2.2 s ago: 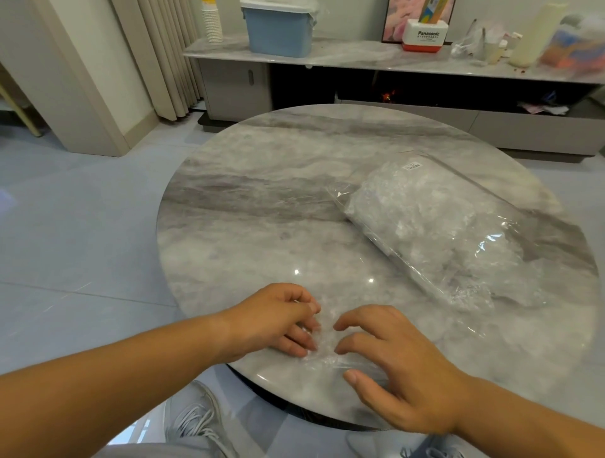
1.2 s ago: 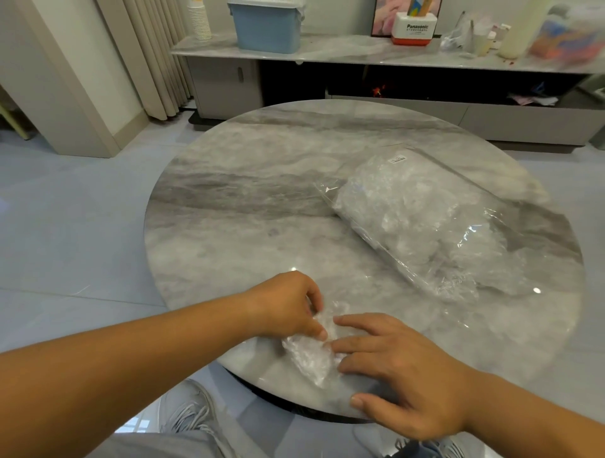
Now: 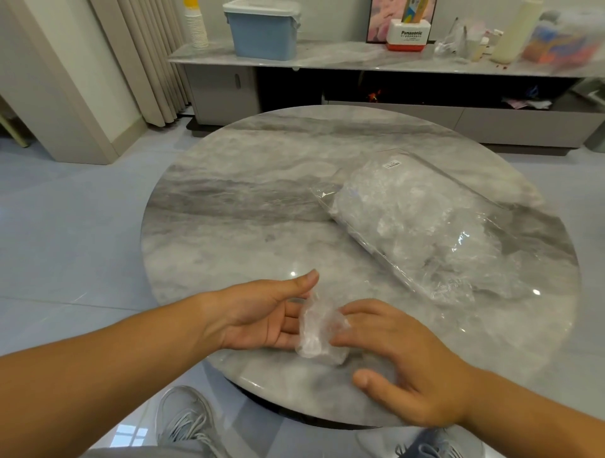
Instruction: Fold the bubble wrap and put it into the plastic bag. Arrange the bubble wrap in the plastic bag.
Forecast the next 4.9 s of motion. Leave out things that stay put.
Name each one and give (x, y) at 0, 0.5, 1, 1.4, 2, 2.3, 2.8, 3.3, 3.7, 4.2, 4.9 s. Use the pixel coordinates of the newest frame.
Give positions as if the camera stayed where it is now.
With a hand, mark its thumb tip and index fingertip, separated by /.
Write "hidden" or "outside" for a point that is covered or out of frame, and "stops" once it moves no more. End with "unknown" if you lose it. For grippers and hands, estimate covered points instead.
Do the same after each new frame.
small clear bubble wrap piece: (321, 329) (316, 327) (309, 342) (342, 292) (500, 268) (496, 254) hidden hidden hidden hidden hidden
clear plastic bag of bubble wrap: (416, 227) (416, 227) (416, 227) (416, 227) (423, 220) (421, 219) (406, 210) (385, 216) (400, 223) (408, 233) (399, 236)
left hand: (323, 280)/(332, 306) (313, 319)/(316, 300) (332, 333)/(319, 311) (342, 293)/(343, 264) (501, 268)/(482, 243) (502, 302)/(479, 254) (486, 289)/(464, 221) (460, 303)/(453, 234) (435, 308)/(431, 240) (422, 357)/(411, 312) (395, 331)/(380, 326)
right hand: (348, 360)/(329, 334) (351, 355)/(335, 294) (332, 382)/(311, 359) (398, 277)/(354, 305) (593, 236)/(529, 269) (601, 244)/(522, 258) (573, 205)/(474, 217) (542, 175)/(448, 192) (559, 204)/(474, 216) (511, 258)/(497, 294) (474, 343)/(465, 319)

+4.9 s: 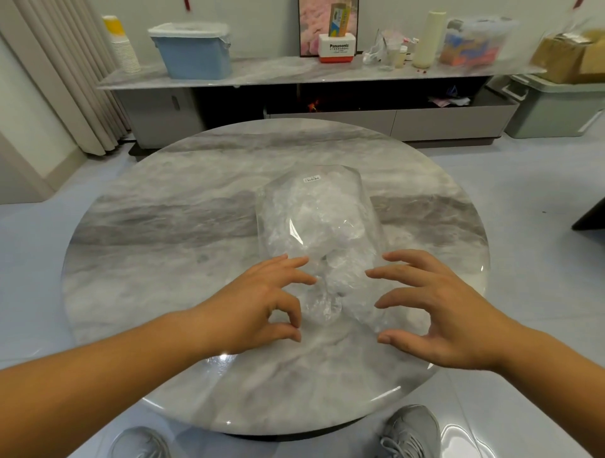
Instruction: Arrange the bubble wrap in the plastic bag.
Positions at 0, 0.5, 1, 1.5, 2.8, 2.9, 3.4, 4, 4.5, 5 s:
clear plastic bag of bubble wrap: (321, 241) (318, 240) (318, 235) (319, 235) (319, 238) (319, 239) (315, 239) (313, 242) (297, 236) (295, 241)
left hand: (310, 335)/(299, 332) (307, 313)/(296, 311) (299, 282)/(288, 282) (292, 259)/(279, 262) (304, 291)/(293, 290) (303, 291)/(293, 291) (297, 291)/(288, 289) (302, 296)/(292, 292) (292, 275)/(278, 273) (262, 252)/(245, 253)
right hand: (375, 334)/(374, 313) (360, 361)/(359, 322) (350, 340)/(355, 308) (351, 323)/(358, 304) (311, 342)/(317, 285) (309, 340)/(322, 285) (309, 332)/(310, 296) (328, 321)/(334, 279) (341, 319)/(351, 292) (352, 326)/(362, 320)

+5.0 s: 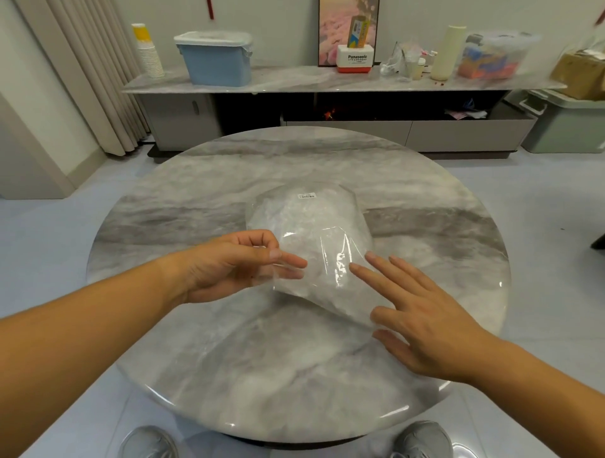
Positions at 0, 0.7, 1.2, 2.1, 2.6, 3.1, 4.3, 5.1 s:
clear plastic bag of bubble wrap: (316, 248) (306, 245) (303, 241) (304, 247) (316, 257) (312, 261) (291, 249) (288, 249)
left hand: (289, 259)/(272, 259) (265, 248)/(252, 248) (276, 250)/(265, 252) (271, 250)/(258, 251) (260, 266)/(246, 274) (244, 272)/(241, 280) (238, 261)/(238, 270) (233, 256)/(232, 267)
right hand: (371, 336)/(382, 331) (364, 327)/(359, 307) (338, 340)/(335, 277) (352, 320)/(357, 323) (367, 304)/(353, 302) (348, 338)/(357, 350) (342, 332)/(340, 298) (335, 335)/(346, 314)

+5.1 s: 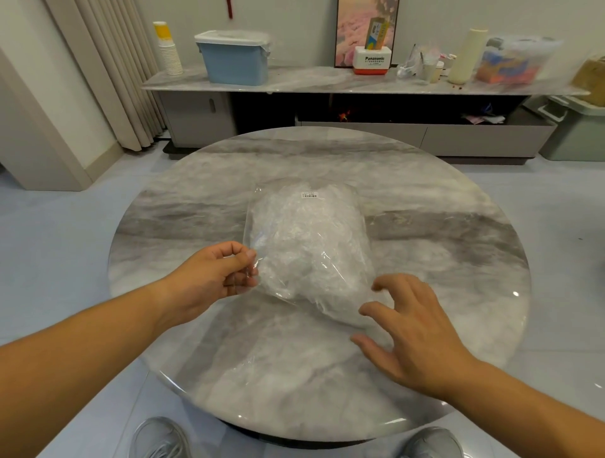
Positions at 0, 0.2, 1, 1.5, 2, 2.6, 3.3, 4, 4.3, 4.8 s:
clear plastic bag of bubble wrap: (309, 248) (305, 248) (315, 262) (318, 266) (324, 261) (325, 261) (326, 261) (329, 258) (327, 258) (325, 252)
left hand: (255, 253)/(254, 264) (251, 252)/(249, 263) (241, 263)/(236, 271) (249, 269)/(241, 277) (253, 274)/(244, 280) (248, 281)/(247, 274) (277, 284)/(243, 288) (329, 330)/(326, 285) (311, 359)/(323, 308) (301, 366)/(321, 318)
right hand: (355, 335)/(365, 316) (346, 353)/(351, 317) (334, 356)/(322, 313) (356, 318)/(367, 341) (371, 313)/(369, 325) (375, 311)/(372, 323) (364, 307)/(381, 318) (358, 303)/(398, 304) (362, 306)/(401, 304) (353, 355)/(341, 306)

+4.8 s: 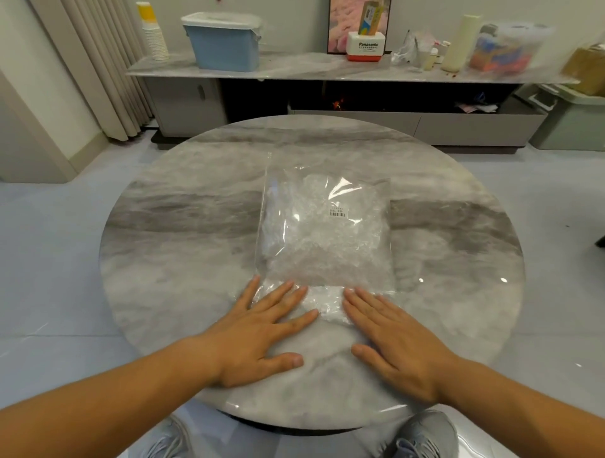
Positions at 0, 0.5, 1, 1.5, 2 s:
clear plastic bag of bubble wrap: (325, 243) (330, 244) (330, 243) (308, 245) (308, 189)
left hand: (303, 356)/(321, 308) (287, 354)/(299, 294) (295, 343)/(300, 288) (261, 270)/(248, 246) (277, 209)/(277, 210)
right hand: (355, 345)/(341, 296) (372, 346)/(355, 298) (373, 334)/(357, 288) (353, 286)/(355, 264) (350, 211)/(355, 200)

